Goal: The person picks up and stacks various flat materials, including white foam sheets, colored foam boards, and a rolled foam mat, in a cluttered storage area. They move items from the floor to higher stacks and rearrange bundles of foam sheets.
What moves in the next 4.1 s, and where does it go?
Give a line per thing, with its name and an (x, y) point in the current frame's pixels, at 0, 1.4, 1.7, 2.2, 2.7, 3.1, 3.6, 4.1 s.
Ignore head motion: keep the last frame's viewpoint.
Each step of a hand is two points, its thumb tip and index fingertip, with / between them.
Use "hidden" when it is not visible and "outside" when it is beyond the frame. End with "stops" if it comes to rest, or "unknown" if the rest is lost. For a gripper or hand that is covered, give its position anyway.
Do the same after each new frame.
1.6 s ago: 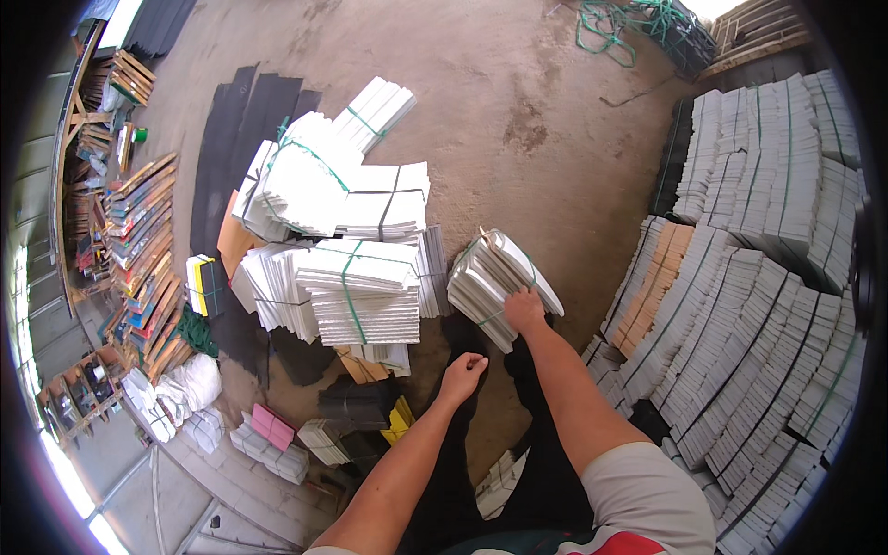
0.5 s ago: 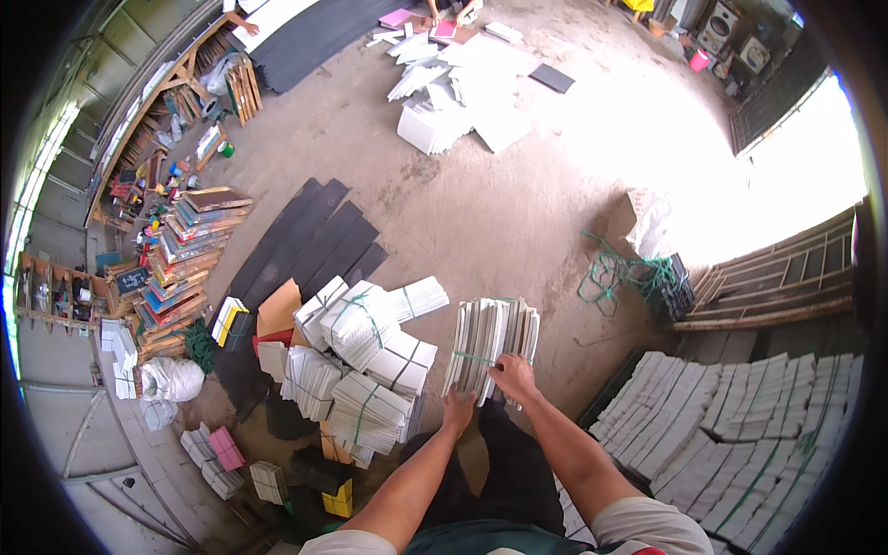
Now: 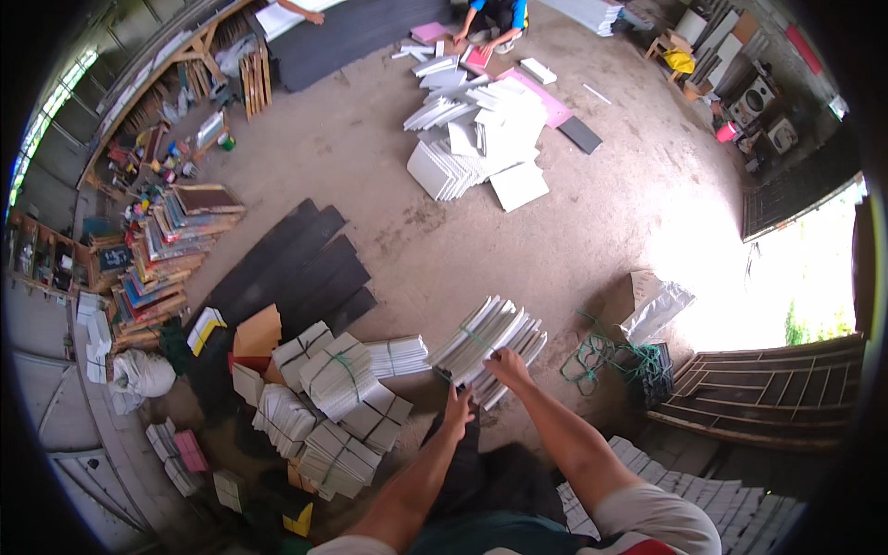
uneven white foam bundle with green strap: (487, 350) (533, 212) (563, 188) (570, 146) (569, 147) (569, 147) (569, 147) hidden
left hand: (469, 386)/(453, 382) (522, 258)/(522, 270) (560, 221)/(557, 232) (581, 186)/(578, 196) (545, 211)/(541, 223) (514, 318)/(512, 320) (476, 400)/(482, 396) (427, 444)/(434, 442)
right hand: (484, 364)/(494, 362) (540, 203)/(544, 207) (572, 187)/(572, 188) (579, 166)/(579, 165) (553, 225)/(547, 222) (517, 315)/(506, 311) (457, 366)/(450, 357) (397, 412)/(388, 403)

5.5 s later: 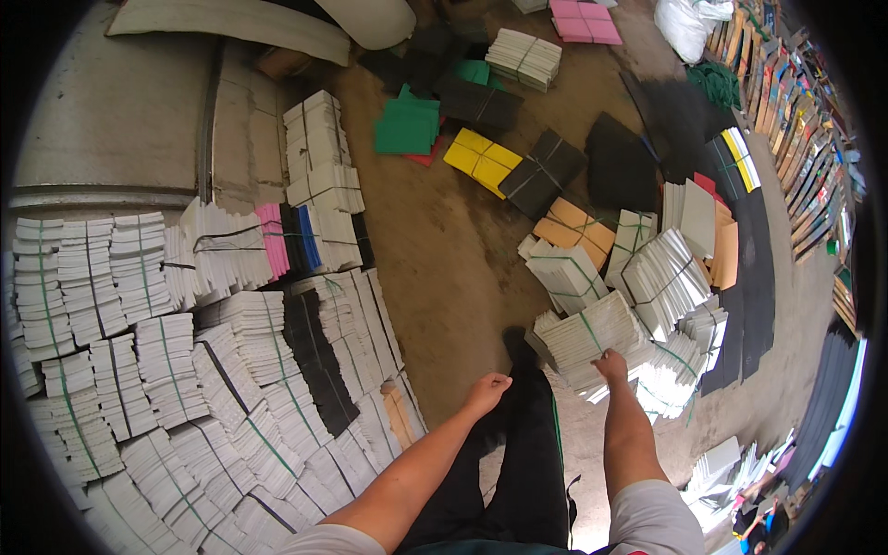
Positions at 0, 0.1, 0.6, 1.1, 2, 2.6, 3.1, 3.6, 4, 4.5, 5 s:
thick white foam bundle with green strap: (592, 341) (590, 338) (479, 282) (345, 182) (283, 174) (284, 196) (285, 197) (285, 198) (285, 195) (292, 184) (292, 184)
red foam sheet: (423, 157) (423, 157) (423, 157) (423, 157) (423, 157) (423, 157) (423, 157) (423, 157) (423, 157) (423, 157) (390, 144)
left hand: (509, 378)/(505, 379) (508, 372)/(504, 372) (430, 296)/(438, 300) (341, 226)/(368, 239) (298, 193)/(308, 218) (321, 187)/(308, 213) (320, 184)/(306, 210) (336, 181)/(310, 202) (336, 196)/(302, 209) (374, 156)/(373, 171) (410, 124)/(392, 151)
right hand: (589, 366)/(602, 357) (588, 360)/(598, 356) (477, 307)/(497, 308) (341, 193)/(355, 185) (288, 173)/(292, 168) (292, 192)/(286, 182) (295, 182)/(299, 176) (296, 180)/(302, 178) (304, 177)/(307, 173) (400, 130)/(408, 114) (402, 107)/(405, 105)

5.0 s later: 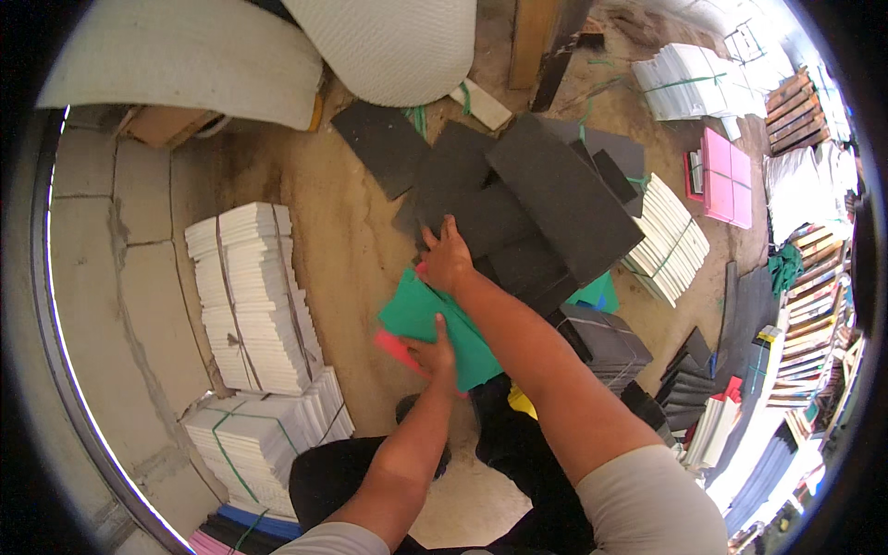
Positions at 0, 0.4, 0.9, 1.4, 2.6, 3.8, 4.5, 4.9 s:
stack of green foam sheets: (441, 326) (509, 304) (552, 276) (552, 276) (686, 263) (630, 250) stops
red foam sheet: (400, 350) (427, 345) (427, 345) (427, 350) (600, 290) (573, 292) stops
black foam sheet: (380, 144) (380, 144) (380, 144) (380, 144) (380, 144) (407, 187) (653, 166) (741, 255)
loose black foam sheets: (541, 215) (587, 236) (675, 282) (647, 266) hidden hidden hidden hidden
left hand: (438, 313)/(394, 335) (523, 294)/(458, 287) (519, 295)/(500, 270) (448, 358)/(455, 328) (566, 293)/(577, 279) (403, 215)/(394, 228) (608, 189)/(623, 139) (647, 193)/(675, 177)
right hand: (424, 272)/(424, 253) (525, 259)/(530, 236) (601, 228)/(602, 217) (459, 291)/(455, 273) (647, 277)/(651, 262) (456, 183)/(463, 178) (700, 207)/(703, 206) (726, 277)/(738, 287)

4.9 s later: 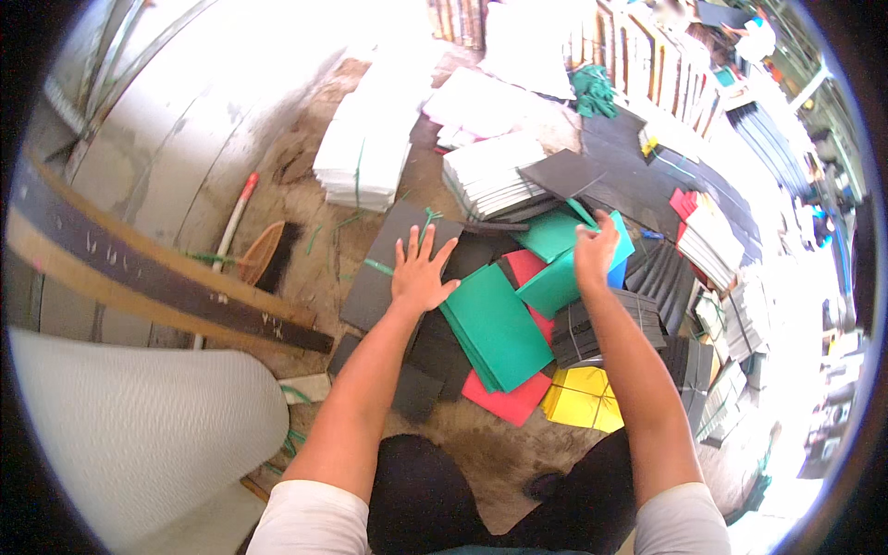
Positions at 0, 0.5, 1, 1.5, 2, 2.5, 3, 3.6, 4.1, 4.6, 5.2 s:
white foam bundle with black straps: hidden hidden (755, 317) (755, 317) (758, 316) (768, 359) (737, 501) (588, 528) (591, 532) (594, 530) (616, 546)
left hand: (453, 280)/(453, 238) (444, 284)/(445, 241) (521, 285)/(510, 250) (692, 394)/(701, 370) (681, 403)/(685, 377) (685, 401)/(690, 375) (712, 401)/(712, 381) (598, 490)/(607, 477) (592, 525)/(611, 522) (611, 506)/(619, 494) (638, 513)/(652, 501)
right hand: (577, 225)/(594, 211) (518, 264)/(532, 239) (677, 365)/(698, 367) (724, 344)/(728, 354) (744, 337)/(741, 353) (770, 394)/(758, 398) (707, 543)/(695, 540) (538, 536)/(535, 544) (578, 532)/(577, 552) (564, 539)/(554, 546) outside

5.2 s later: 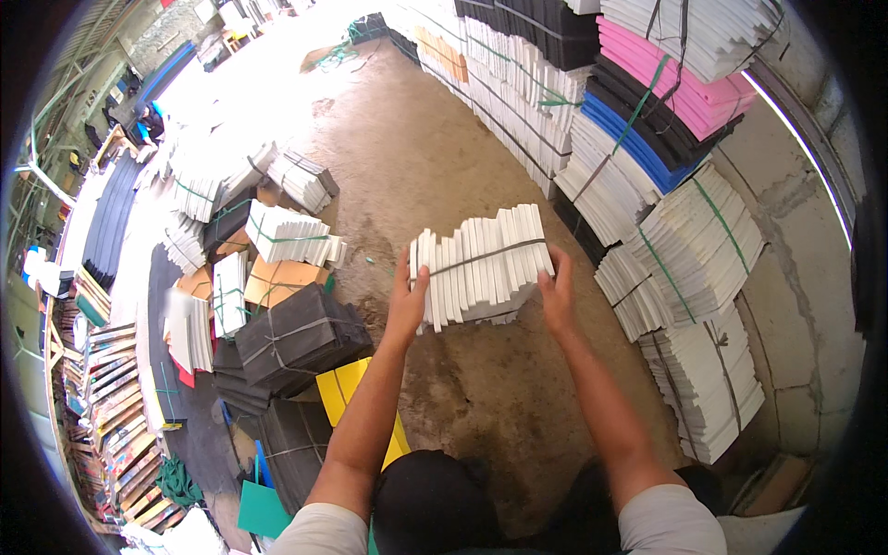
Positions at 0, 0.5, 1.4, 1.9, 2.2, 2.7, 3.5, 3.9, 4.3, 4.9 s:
white foam bundle with black straps: (480, 266) (492, 264) (734, 230) (810, 242) (761, 217) (774, 212) (746, 200) (745, 205) (731, 198) (743, 210)
left hand: (426, 269)/(406, 249) (411, 239)/(443, 245) (421, 280)/(445, 200) (708, 170)/(702, 132) (669, 190)/(651, 151) (685, 198)/(647, 169) (672, 188)/(636, 165) (687, 216)/(653, 187) (667, 209)/(633, 186) (636, 213)/(614, 190)
right hand: (531, 272)/(544, 245) (524, 230)/(548, 220) (713, 381)/(790, 281) (756, 337)/(792, 319) (714, 287)/(757, 275) (786, 237)/(799, 189) (771, 253)/(770, 242) (769, 261)/(766, 248) (751, 262)/(755, 250) (702, 323)/(734, 281)

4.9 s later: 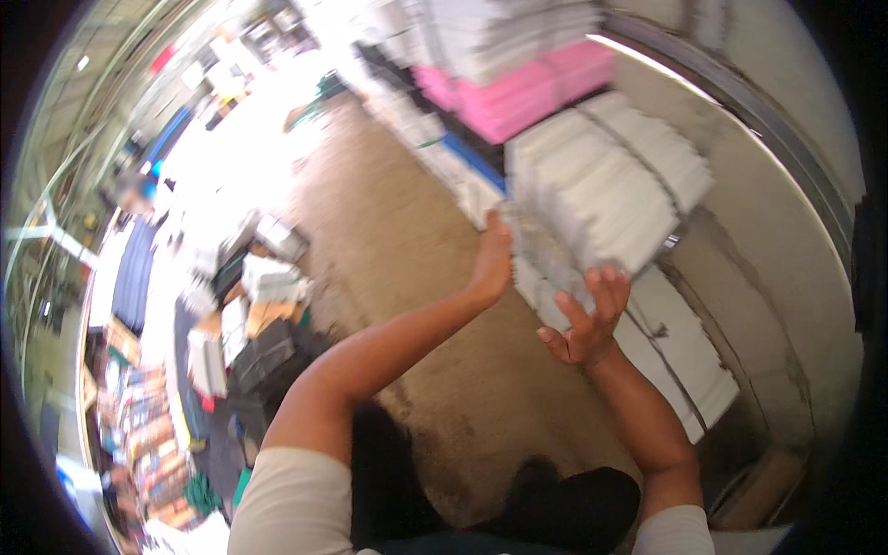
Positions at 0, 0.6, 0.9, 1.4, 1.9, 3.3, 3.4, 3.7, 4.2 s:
narrow white foam bundle with crossed green straps: (273, 280) (273, 280) (273, 280) (260, 278) (277, 286) (301, 269) (301, 268) (296, 270) (290, 268)
left hand: (503, 226)/(495, 206) (326, 291)/(307, 279) (278, 328)/(268, 330) (276, 336)/(276, 342) (279, 343)/(278, 347) (268, 333)/(269, 337) (266, 332)/(266, 336) (249, 342)/(238, 347) (239, 371)/(237, 375)
right hand: (540, 325)/(565, 278) (356, 313)/(347, 285) (291, 309)/(284, 287) (271, 297)/(268, 280) (270, 308)/(265, 290) (314, 274)/(308, 248) (315, 275)/(309, 248) (313, 279)/(305, 250) (301, 282)/(301, 253)

